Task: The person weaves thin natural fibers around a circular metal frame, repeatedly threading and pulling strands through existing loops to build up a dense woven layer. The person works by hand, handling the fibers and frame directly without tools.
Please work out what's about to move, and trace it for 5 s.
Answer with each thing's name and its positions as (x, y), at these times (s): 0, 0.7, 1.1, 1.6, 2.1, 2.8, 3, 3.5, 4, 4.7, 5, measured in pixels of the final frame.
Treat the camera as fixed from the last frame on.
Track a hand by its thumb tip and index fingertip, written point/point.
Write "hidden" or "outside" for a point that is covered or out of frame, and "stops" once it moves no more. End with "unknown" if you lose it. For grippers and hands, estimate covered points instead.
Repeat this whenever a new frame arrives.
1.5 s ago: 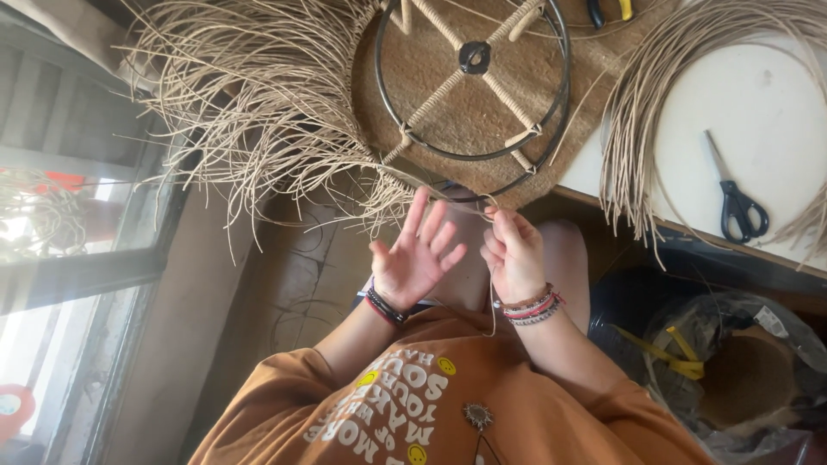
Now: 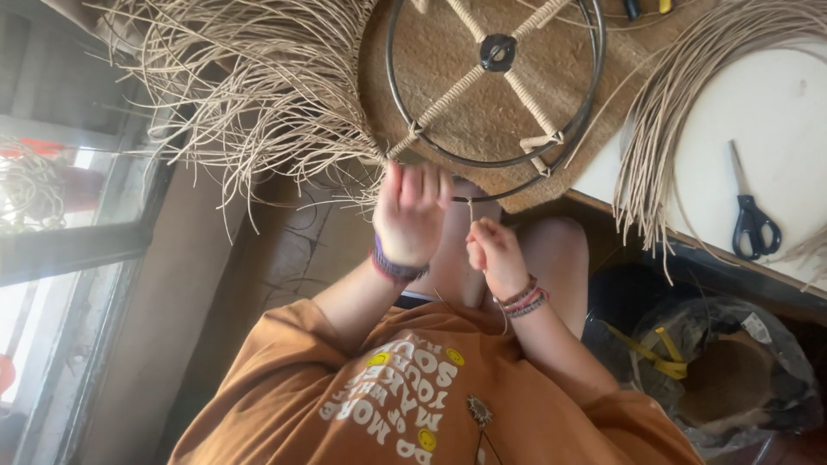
thin tan fiber strand: (470, 216) (447, 209) (423, 188) hidden hidden hidden hidden hidden hidden hidden hidden
thin tan fiber strand: hidden hidden hidden hidden hidden (730, 10) (718, 25) (582, 164) (578, 218) (564, 280) (556, 254)
left hand: (405, 161)/(413, 205) (426, 231)/(414, 259) (396, 223)/(415, 223) (328, 231)/(380, 187) (522, 238)/(547, 231) (544, 215)/(564, 217) (556, 196)/(571, 196) (559, 117)/(581, 118) (531, 123)/(548, 135) (532, 152)/(553, 162) (587, 210)/(607, 205)
right hand: (473, 223)/(474, 242) (462, 194)/(485, 192) (447, 184)/(488, 194) (573, 160)/(569, 153) (684, 68)/(677, 58) (715, 40)/(718, 26) (721, 57)/(713, 37) (588, 150)/(579, 137) (662, 176)/(625, 183) (598, 263)/(577, 269) (555, 246)/(528, 269)

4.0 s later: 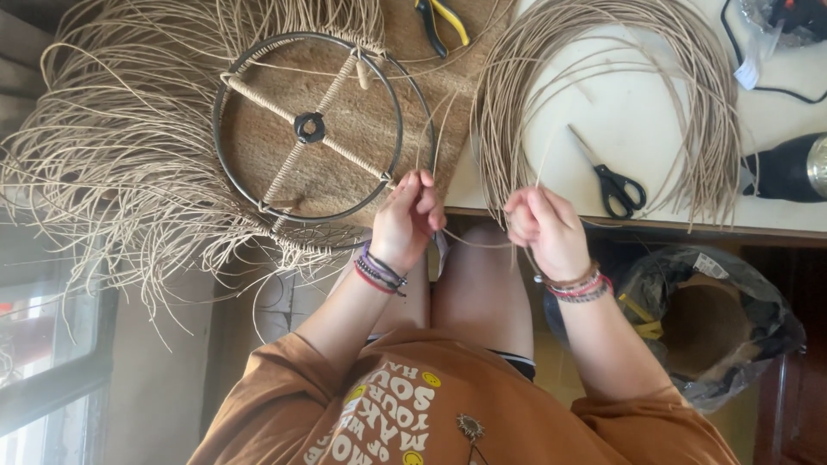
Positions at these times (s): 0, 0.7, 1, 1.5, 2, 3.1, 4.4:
thin tan fiber strand: (478, 245) (476, 308) (459, 288) (452, 258) (418, 243) (433, 288) (410, 259)
left hand: (412, 176)/(428, 182) (401, 210)/(423, 212) (457, 249)/(477, 238) (393, 212)/(417, 221) (361, 192)/(385, 194) (411, 242)/(389, 205) (322, 268)/(353, 216)
right hand: (533, 190)/(506, 204) (510, 280)/(496, 290) (464, 278)/(451, 304) (493, 272)/(472, 282) (478, 289)/(484, 303) (393, 222)/(393, 222) (423, 253)/(417, 256)

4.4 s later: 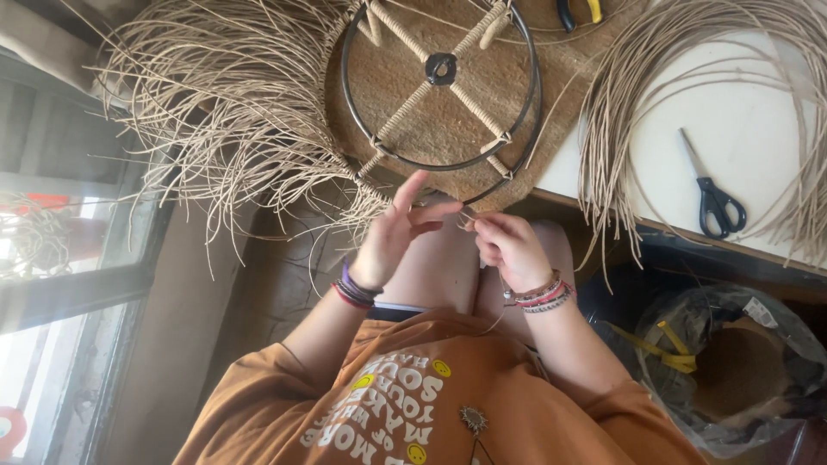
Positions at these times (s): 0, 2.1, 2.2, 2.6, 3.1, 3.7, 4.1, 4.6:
thin tan fiber strand: (468, 223) (439, 240) (442, 238) (429, 235) (398, 223) hidden hidden hidden
thin tan fiber strand: hidden hidden hidden hidden hidden hidden (630, 73) (655, 145)
left hand: (388, 210)/(423, 168) (432, 280)/(437, 312) (438, 278)/(438, 308) (418, 258)/(417, 289) (388, 245)/(391, 237) (487, 262)/(490, 262) (496, 221)/(511, 228) (585, 114)/(599, 124)
right hand: (477, 223)/(469, 225) (458, 263)/(446, 261) (449, 273)/(450, 273) (440, 212)/(445, 200) (432, 210)/(452, 205) (562, 97)/(562, 70) (641, 73)/(635, 60) (639, 164)/(628, 163)

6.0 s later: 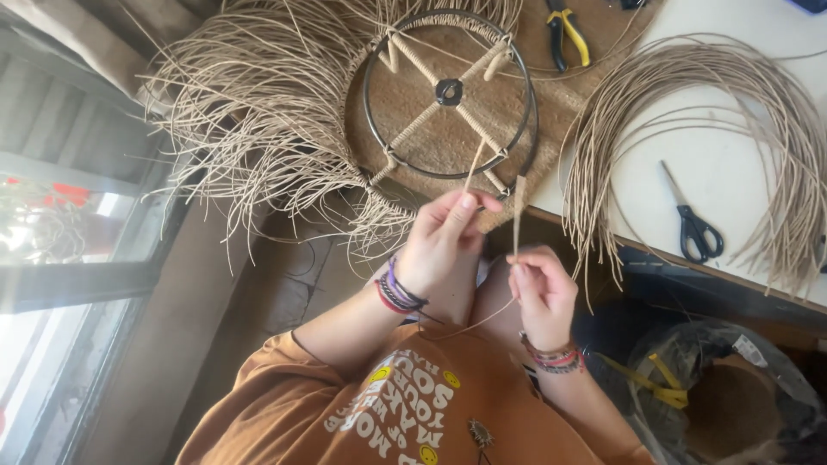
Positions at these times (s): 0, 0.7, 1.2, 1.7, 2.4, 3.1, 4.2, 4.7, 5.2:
thin tan fiber strand: (478, 323) (494, 237) (467, 230) (503, 332) (484, 233) (495, 306) (466, 242) (446, 251) (443, 255)
left hand: (472, 196)/(499, 206) (438, 162)/(472, 176) (408, 143)/(433, 159) (357, 203)/(405, 242) (473, 247)/(469, 248) (501, 216)/(493, 221) (420, 313)/(423, 279) (403, 213)/(420, 247) (370, 189)/(378, 226)
right hand: (519, 265)/(509, 262) (526, 264)/(508, 261) (511, 295)/(509, 306) (566, 286)/(545, 287) (492, 244)/(493, 229) (509, 239)/(510, 226) (479, 249)/(468, 253) (456, 258)/(463, 271) (451, 264)/(466, 284)

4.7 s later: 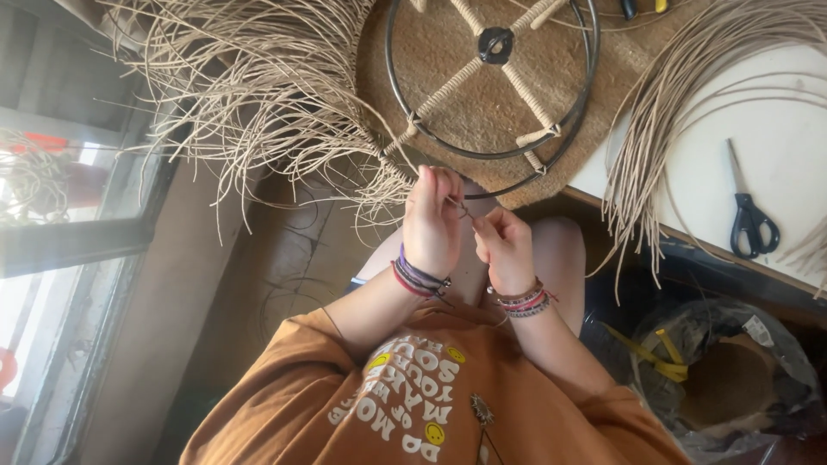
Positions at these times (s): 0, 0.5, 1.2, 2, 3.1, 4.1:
thin tan fiber strand: (465, 211) (460, 214) (461, 212) (433, 220) hidden hidden
thin tan fiber strand: hidden hidden hidden hidden (758, 136) (551, 227)
left hand: (422, 167)/(438, 206) (383, 135)/(391, 179) (445, 244)/(436, 279) (425, 219)/(430, 212) (541, 247)/(550, 250) (475, 156)/(499, 161)
right hand: (474, 217)/(480, 232) (466, 223)/(481, 245) (470, 261)/(469, 249) (448, 191)/(472, 185) (754, 136)/(740, 135) (567, 262)/(553, 261)

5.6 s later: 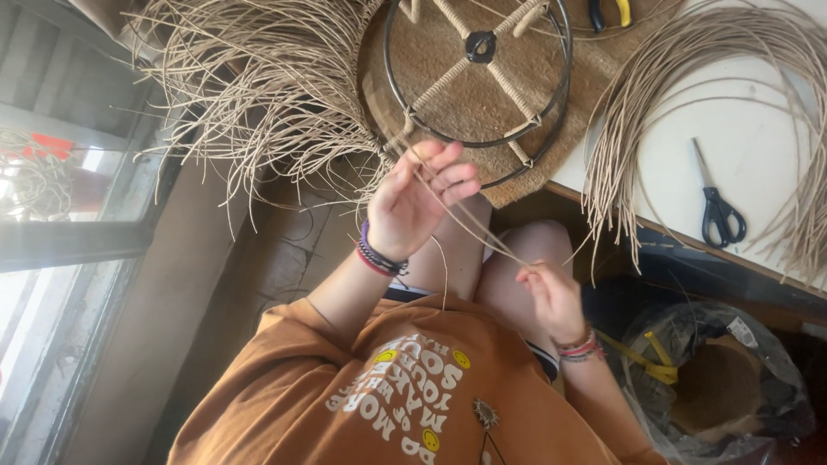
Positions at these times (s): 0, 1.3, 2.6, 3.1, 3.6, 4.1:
thin tan fiber strand: (465, 222) (497, 230) (458, 243) (458, 233) (457, 222) (455, 237)
left hand: (406, 165)/(439, 150) (497, 223)/(494, 222) (443, 215)/(459, 217) (415, 168)/(426, 200) (392, 147)/(398, 183) (417, 225)/(424, 264)
right hand: (532, 271)/(519, 278) (503, 244)/(504, 236) (460, 230)/(454, 232) (467, 229)/(471, 247) (465, 233)/(477, 261) (456, 251)/(456, 275)

